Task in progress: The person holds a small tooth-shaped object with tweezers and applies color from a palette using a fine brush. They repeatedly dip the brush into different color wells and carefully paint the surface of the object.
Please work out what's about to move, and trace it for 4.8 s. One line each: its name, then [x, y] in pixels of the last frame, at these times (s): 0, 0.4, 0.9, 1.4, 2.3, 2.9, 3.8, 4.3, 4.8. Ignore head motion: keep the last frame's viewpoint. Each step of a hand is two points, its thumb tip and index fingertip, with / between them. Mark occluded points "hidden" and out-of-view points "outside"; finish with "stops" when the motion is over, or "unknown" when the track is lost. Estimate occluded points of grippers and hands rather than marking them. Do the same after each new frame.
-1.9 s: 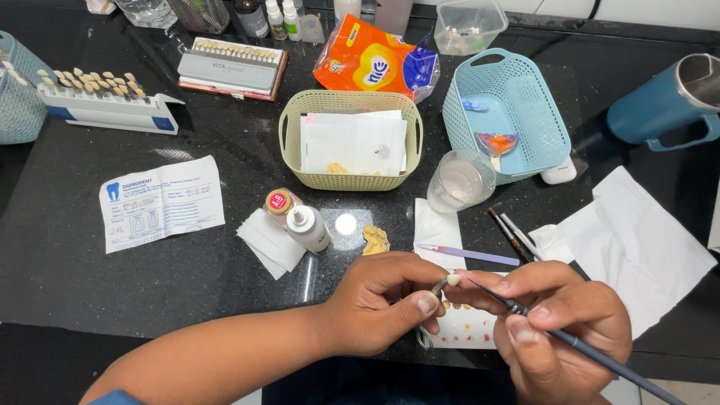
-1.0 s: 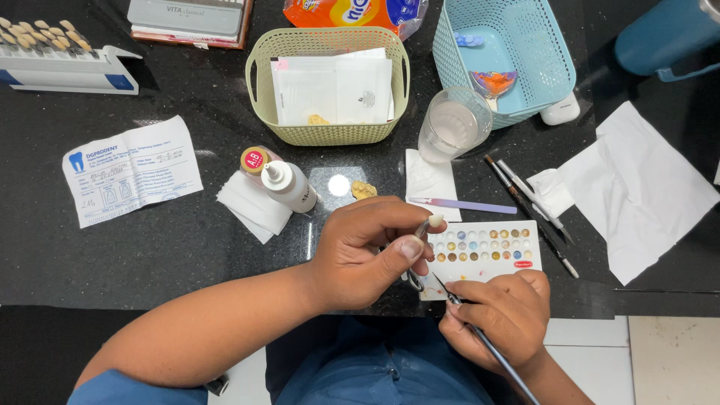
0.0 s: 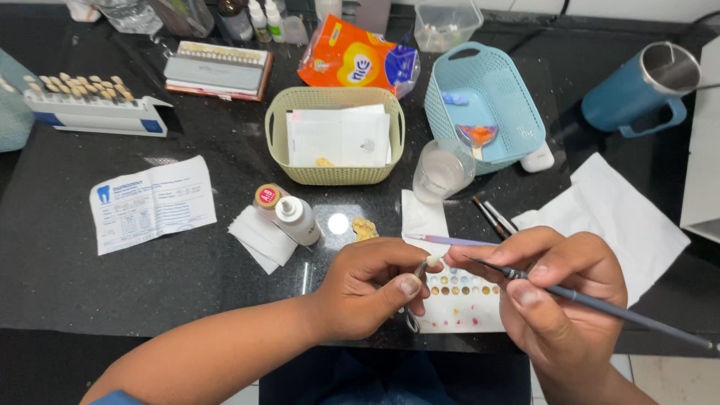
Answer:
fine brush with dark blue handle: [585, 300] [564, 281] [549, 286] [545, 293] [543, 295] [543, 296] [544, 295] [546, 292] [551, 291]
metal ring-handled tweezers: [415, 283] [410, 269] [416, 267] stops
small ivory tooth crown: [432, 261] [427, 242] [431, 243] [434, 250] stops
left hand: [412, 281]/[434, 268] [407, 268]/[429, 254] [413, 267]/[433, 255] [415, 269]/[433, 265] [418, 271]/[435, 261] stops
right hand: [524, 289]/[542, 281] [497, 265]/[511, 259] [486, 275]/[501, 262] [488, 283]/[503, 267] [486, 287]/[501, 271] [488, 287]/[500, 271] [489, 287]/[502, 271] [493, 281]/[506, 268] [491, 276]/[507, 265]

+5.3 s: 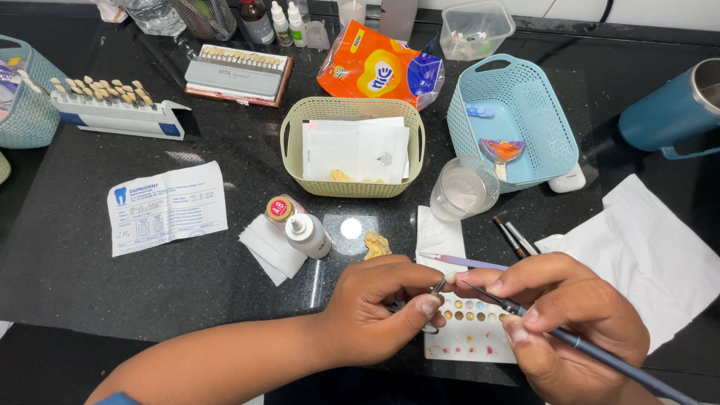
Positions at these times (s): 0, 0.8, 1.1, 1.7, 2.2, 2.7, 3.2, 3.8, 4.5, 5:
fine brush with dark blue handle: [576, 342] [566, 351] [566, 346] [571, 343] [577, 348] [577, 349] [589, 349] [594, 346] [588, 329] [556, 343]
small ivory tooth crown: [450, 278] [451, 282] [452, 283] [452, 284] [452, 289] [454, 288] [452, 287] [463, 298] [456, 283] [434, 267]
right hand: [515, 322]/[528, 312] [505, 329]/[518, 319] [506, 325]/[520, 316] [507, 322]/[523, 310] [514, 336]/[527, 324] [515, 334]/[526, 319] [525, 333]/[538, 323] [530, 333]/[542, 322] [531, 317]/[544, 310] [493, 322]/[512, 311]

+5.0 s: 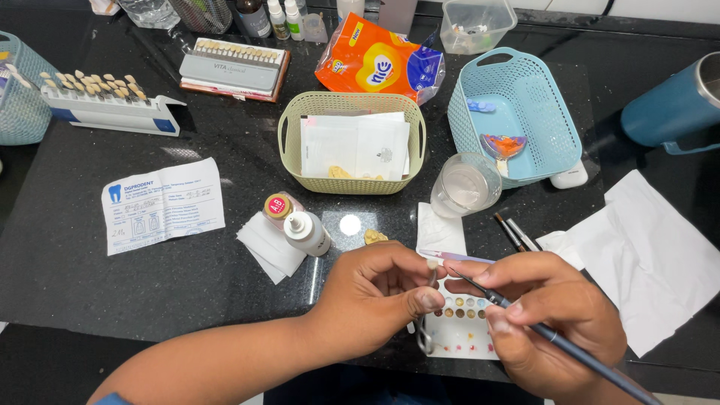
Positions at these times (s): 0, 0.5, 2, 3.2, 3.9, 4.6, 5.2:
fine brush with dark blue handle: [557, 340] [527, 342] [529, 343] [536, 337] [565, 335] [539, 344] [538, 342]
metal ring-handled tweezers: [429, 296] [432, 313] [431, 308] [430, 308] [430, 294] stops
small ivory tooth crown: [433, 263] [436, 271] [442, 277] [442, 275] [447, 260] [447, 274] [449, 278]
left hand: [434, 297]/[434, 280] [433, 302]/[433, 292] [437, 302]/[437, 293] [438, 304]/[435, 294] [425, 289]/[444, 288] [429, 291]/[445, 295] [434, 292]/[450, 292]
right hand: [493, 319]/[513, 307] [480, 336]/[497, 314] [482, 338]/[499, 317] [488, 322]/[504, 309] [512, 311]/[526, 302] [495, 329]/[515, 313] [493, 329]/[510, 311]

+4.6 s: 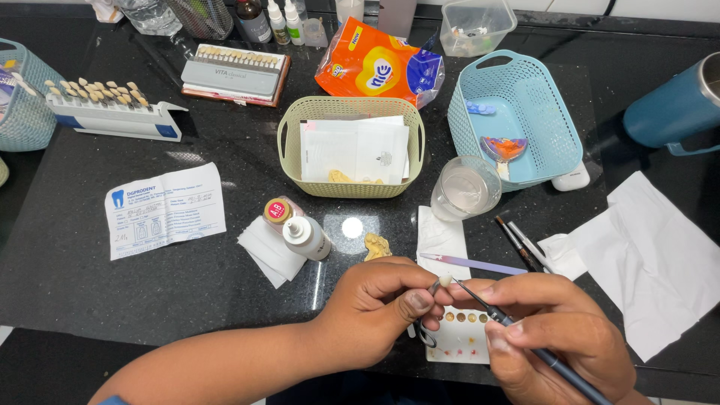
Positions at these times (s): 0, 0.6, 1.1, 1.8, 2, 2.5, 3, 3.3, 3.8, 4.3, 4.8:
fine brush with dark blue handle: [538, 351] [537, 349] [534, 349] [547, 345] [550, 346] [554, 350] [562, 340] [556, 341] [548, 344] [562, 345] outside
small ivory tooth crown: [446, 279] [448, 283] [447, 279] [449, 278] [449, 280] [446, 276] [446, 272] [446, 276] [448, 275] [448, 274] [430, 251]
left hand: [427, 296]/[444, 300] [432, 298]/[449, 298] [430, 293]/[449, 289] [428, 296]/[446, 300] [429, 297]/[448, 302] [428, 294]/[446, 296] [422, 292]/[443, 296] [422, 296]/[443, 300] [425, 297]/[444, 301] [425, 296]/[445, 300] [411, 278]/[432, 277]
right hand: [494, 336]/[513, 319] [491, 335]/[508, 318] [487, 332]/[503, 317] [500, 324]/[516, 311] [501, 327]/[516, 314] [502, 329]/[513, 316] [505, 320]/[519, 305] [504, 324]/[519, 312] [493, 324]/[508, 311] [506, 325]/[519, 306] [571, 362]/[607, 353]

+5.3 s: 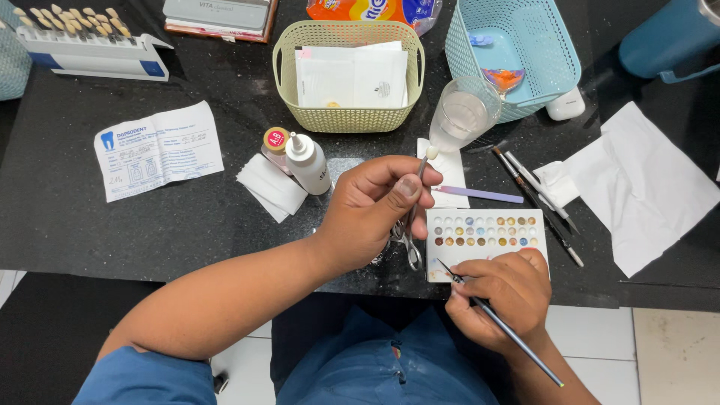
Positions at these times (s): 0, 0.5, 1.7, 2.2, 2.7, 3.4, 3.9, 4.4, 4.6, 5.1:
fine brush with dark blue handle: [499, 323] [501, 320] [501, 318] [589, 279] [598, 200] [544, 215] [544, 220] stops
metal ring-handled tweezers: [412, 208] [412, 212] [415, 215] [418, 217] [426, 213] [429, 212] stops
small ivory tooth crown: [432, 153] [436, 160] [440, 164] [444, 168] [439, 176] [447, 187] stops
left hand: [412, 183]/[434, 181] [414, 188]/[437, 190] [417, 191]/[440, 194] [421, 195]/[443, 198] [420, 202]/[442, 200] [427, 203]/[448, 205] [425, 206]/[449, 206] [426, 206]/[449, 206] [427, 207]/[450, 207] [430, 202]/[454, 204]
right hand: [458, 286]/[466, 288] [458, 285]/[466, 289] [455, 287]/[465, 289] [541, 269]/[551, 273] [523, 190]/[539, 182] [503, 211]/[526, 194] [501, 218]/[524, 203] [499, 223]/[520, 205] stops

